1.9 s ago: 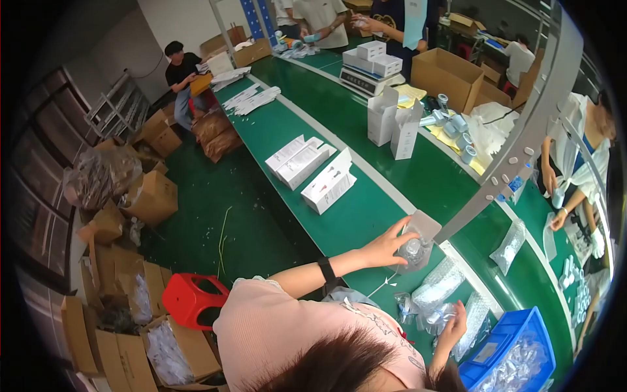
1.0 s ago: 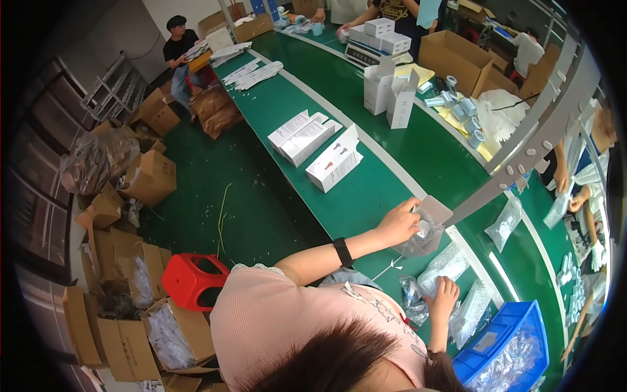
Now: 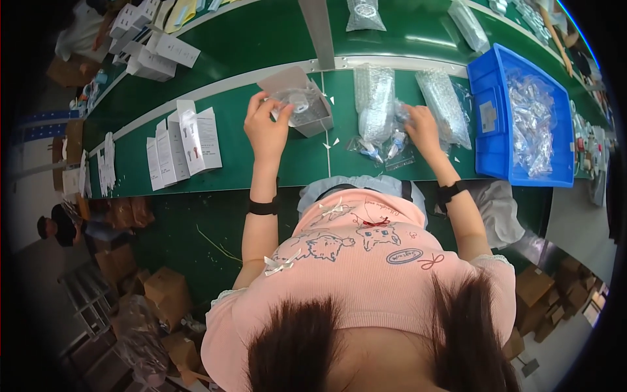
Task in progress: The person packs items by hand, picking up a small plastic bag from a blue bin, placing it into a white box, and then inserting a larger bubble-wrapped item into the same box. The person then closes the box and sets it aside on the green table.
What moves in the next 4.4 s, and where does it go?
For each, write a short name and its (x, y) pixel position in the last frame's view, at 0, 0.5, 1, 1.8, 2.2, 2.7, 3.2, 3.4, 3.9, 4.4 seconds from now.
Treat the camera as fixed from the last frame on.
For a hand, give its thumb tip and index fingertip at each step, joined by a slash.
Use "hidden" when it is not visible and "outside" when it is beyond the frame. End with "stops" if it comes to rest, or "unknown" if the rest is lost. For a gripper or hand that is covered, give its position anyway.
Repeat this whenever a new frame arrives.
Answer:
white product box: (301, 104) (301, 104) (305, 102) (255, 57) (226, 29) (109, 94) stops
white product box: (200, 139) (200, 139) (200, 139) (200, 139) (200, 139) (257, 124) (267, 129) (259, 130) (340, 121) (295, 96)
white product box: (173, 149) (173, 149) (173, 149) (177, 163) (227, 124) stops
white product box: (156, 162) (156, 162) (156, 162) (161, 166) (196, 140) stops
bubble-wrapped handheld fan: (363, 14) (363, 14) (363, 14) (363, 14) (363, 14) (280, 10) (206, 31) (292, 67) (377, 65) (298, 91)
small clear accessory bag: (402, 116) (303, 111) (303, 109) (260, 62) (230, 25) (216, 33) hidden hidden hidden hidden
left hand: (289, 107)/(280, 107) (284, 101)/(275, 102) (287, 99)/(280, 102) (165, 165)/(155, 172) (208, 143)/(189, 133) (267, 140)/(255, 118) (289, 130)/(282, 100) (289, 130)/(283, 96) (351, 138)/(311, 101) (308, 122)/(273, 111)
right hand: (410, 125)/(410, 106) (328, 121)/(309, 107) (312, 126)/(309, 112) (238, 77)/(252, 26) (213, 29)/(222, 3) outside (234, 48)/(206, 22) (256, 70)/(243, 33) (385, 55)/(429, 43) (418, 125)/(417, 109)

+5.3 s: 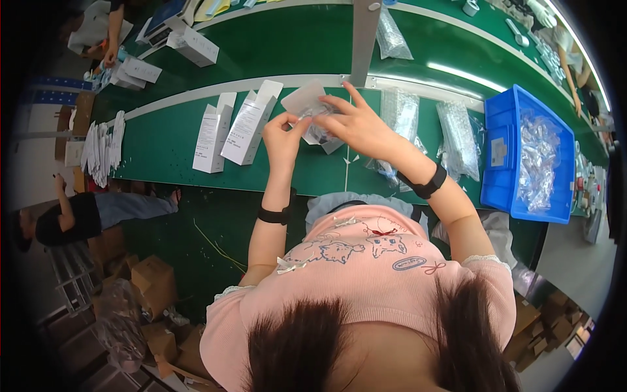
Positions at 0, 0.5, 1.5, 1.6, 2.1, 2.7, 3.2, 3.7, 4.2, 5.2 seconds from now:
white product box: (317, 120) (321, 120) (273, 34) (124, 75) stops
white product box: (249, 126) (249, 126) (249, 126) (249, 126) (264, 136) (384, 139) (349, 101) (320, 116) (317, 119) (294, 114)
bubble-wrapped handheld fan: (392, 36) (392, 36) (352, 37) (354, 38) (437, 73) (425, 93) (345, 97) (318, 117) (320, 117) hidden
small clear accessory bag: (319, 125) (322, 121) (264, 19) (267, 16) hidden hidden hidden hidden hidden hidden
small clear accessory bag: hidden hidden hidden hidden hidden hidden (415, 174) (415, 174) (422, 155) (298, 120)
left hand: (309, 120)/(301, 126) (310, 123)/(303, 129) (259, 29)/(250, 27) (257, 46)/(244, 43) (277, 118)/(269, 100) (384, 149)/(351, 106) (352, 119)/(305, 98) (324, 134)/(284, 113) (311, 123)/(297, 120) (308, 116)/(298, 116)
right hand: (335, 133)/(321, 125) (325, 147)/(322, 132) (346, 35)/(358, 21) (347, 32)/(359, 19) (452, 64)/(442, 53) (440, 85)/(460, 78) (426, 123)/(432, 108) (414, 155)/(418, 143) (424, 157)/(428, 145) (324, 140)/(310, 128)

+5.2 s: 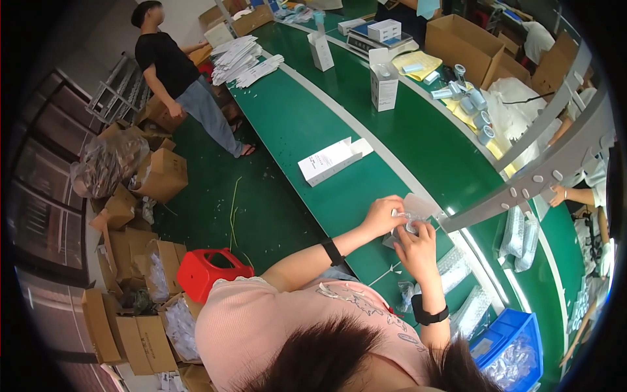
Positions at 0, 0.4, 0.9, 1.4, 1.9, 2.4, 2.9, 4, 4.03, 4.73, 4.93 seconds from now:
white product box: (411, 221) (415, 219) (440, 156) (436, 119) stops
white product box: (330, 162) (330, 162) (333, 157) (332, 171) (330, 173) (330, 175) (329, 170) (385, 227) stops
pair of bubble-wrapped fans: (519, 240) (519, 240) (519, 240) (519, 240) (519, 240) (487, 212) (481, 242) (428, 383) (429, 384) (450, 385) (453, 384)
bubble-wrapped handheld fan: (450, 271) (450, 271) (450, 271) (450, 271) (450, 271) (450, 271) (450, 271) (444, 280) (447, 282) (476, 326) (461, 309)
bubble-wrapped handheld fan: (472, 312) (472, 312) (472, 312) (472, 312) (472, 312) (472, 312) (472, 312) (472, 312) (472, 312) (472, 312) (458, 292)
small clear accessory bag: (409, 227) (412, 218) (440, 143) (453, 99) (453, 99) (453, 99) hidden hidden hidden hidden hidden
left hand: (405, 219)/(400, 213) (406, 218)/(402, 212) (358, 154)/(357, 137) (347, 163)/(348, 154) (343, 165)/(342, 154) (340, 167)/(340, 155) (344, 163)/(343, 150) (440, 285)/(457, 268) (446, 285)/(461, 268) (467, 339)/(481, 322) (456, 318)/(470, 300)
right hand: (400, 244)/(401, 230) (405, 241)/(438, 218) (422, 179)/(453, 171) (422, 179)/(447, 168) (513, 215)/(531, 219) (476, 196)/(499, 185) (505, 219)/(510, 218) outside/(450, 380) outside/(451, 381) outside/(468, 383) outside/(470, 380)

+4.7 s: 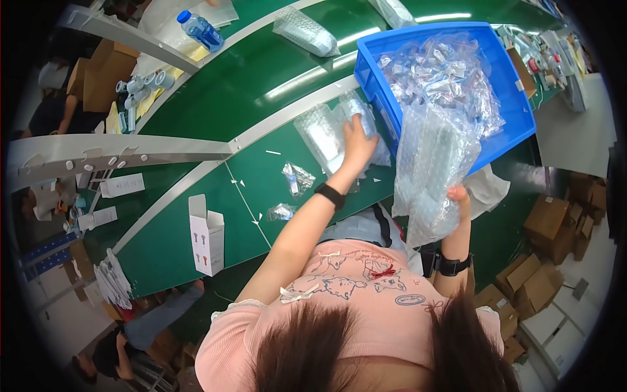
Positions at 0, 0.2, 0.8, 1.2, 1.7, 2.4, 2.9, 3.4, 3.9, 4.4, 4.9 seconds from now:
pair of bubble-wrapped fans: (433, 171) (428, 174) (405, 178) (355, 150) (353, 134) (353, 141) stops
bubble-wrapped handheld fan: (361, 122) (329, 142) (349, 130) (309, 141) (314, 138) stops
bubble-wrapped handheld fan: (321, 137) (292, 157) (268, 173) (268, 173) (263, 170) (366, 117) (366, 133) (375, 142) stops
bubble-wrapped handheld fan: (306, 32) (306, 32) (306, 32) (306, 32) (306, 32) (306, 32) (306, 32) (306, 32) (225, 77) (266, 125) (299, 139)
small clear accessory bag: (281, 212) (281, 212) (281, 212) (281, 212) (281, 212) (251, 197) (239, 187) (234, 195) hidden hidden hidden
few small clear accessory bags: (286, 200) (286, 200) (286, 200) (286, 200) (286, 200) (276, 179) (268, 169) (253, 191) (250, 195) stops
left hand: (375, 136)/(357, 114) (338, 150)/(321, 128) (360, 148)/(347, 127) (322, 155)/(305, 138) (273, 181)/(251, 164) (295, 201)/(288, 174) (309, 185)/(311, 161) (276, 199)/(271, 182) (243, 86)/(224, 75) (280, 153)/(266, 139) (325, 175)/(311, 158)
right hand: (451, 189)/(432, 159) (441, 196)/(425, 158) (418, 197)/(403, 159) (352, 155)/(367, 120) (348, 138)/(355, 105) (368, 139)/(374, 101) (363, 157)/(363, 125) (435, 135)/(441, 107) (462, 114)/(468, 77) (415, 93)/(428, 54) (409, 79)/(423, 62)

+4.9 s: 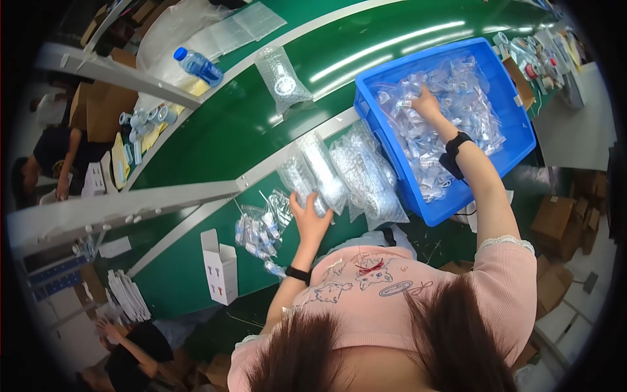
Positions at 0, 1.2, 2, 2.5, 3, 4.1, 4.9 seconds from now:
white product box: (220, 270) (204, 277) (172, 272) (183, 259) (184, 262) (178, 282) (177, 276)
bubble-wrapped handheld fan: (301, 179) (289, 200) stops
bubble-wrapped handheld fan: (282, 77) (282, 77) (282, 77) (215, 132) (155, 274) (157, 311) hidden
handful of small clear accessory bags: (416, 101) (220, 230) (247, 245) stops
small clear accessory bag: hidden hidden hidden hidden hidden (221, 212) (180, 276)
left hand: (329, 209)/(314, 194) (209, 268)/(186, 257) (184, 270)/(161, 261) (204, 262)/(178, 257) (205, 263)/(182, 266) (193, 283)/(176, 284) (185, 275)/(183, 278)
right hand: (404, 103)/(417, 83) (217, 236)/(211, 215) (246, 129)/(251, 104) (243, 103)/(244, 74) (175, 251)/(174, 224) (227, 208)/(211, 204) (196, 287)/(187, 284)

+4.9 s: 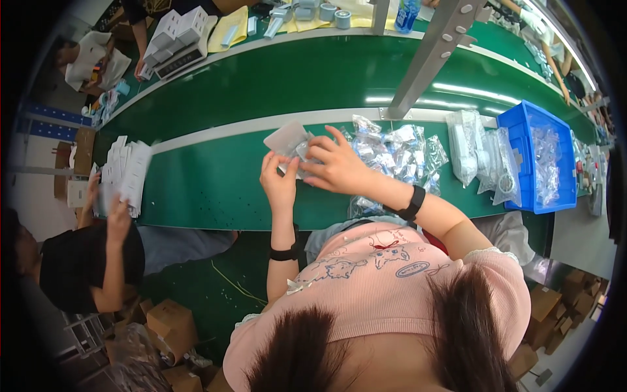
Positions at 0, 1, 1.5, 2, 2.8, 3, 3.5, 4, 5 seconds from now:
white product box: (294, 150) (323, 36) (305, 44) stops
white product box: hidden (238, 173) (242, 179) (280, 189) (352, 174) (355, 170) (311, 164) (308, 170) (291, 108)
bubble-wrapped handheld fan: (461, 148) (461, 148) (461, 148) (461, 147) (389, 124) (384, 129) (306, 166) (310, 169) hidden
small clear accessory bag: (302, 152) (322, 28) hidden hidden hidden hidden hidden hidden hidden
small clear accessory bag: hidden hidden hidden hidden hidden hidden (389, 135) (371, 135) (295, 117)
left hand: (296, 159)/(286, 162) (312, 29)/(300, 28) (236, 170)/(214, 160) (275, 184)/(261, 157) (349, 185)/(331, 157) (356, 178)/(328, 160) (318, 187)/(285, 175) (307, 178)/(298, 178) (278, 112)/(274, 115)
right hand: (315, 179)/(308, 166) (410, 146)/(408, 135) (410, 148)/(407, 137) (455, 143)/(466, 130) (421, 106)/(430, 92) (385, 123)/(409, 102) (396, 136)/(390, 121) (384, 137)/(380, 118) (389, 159)/(388, 142)

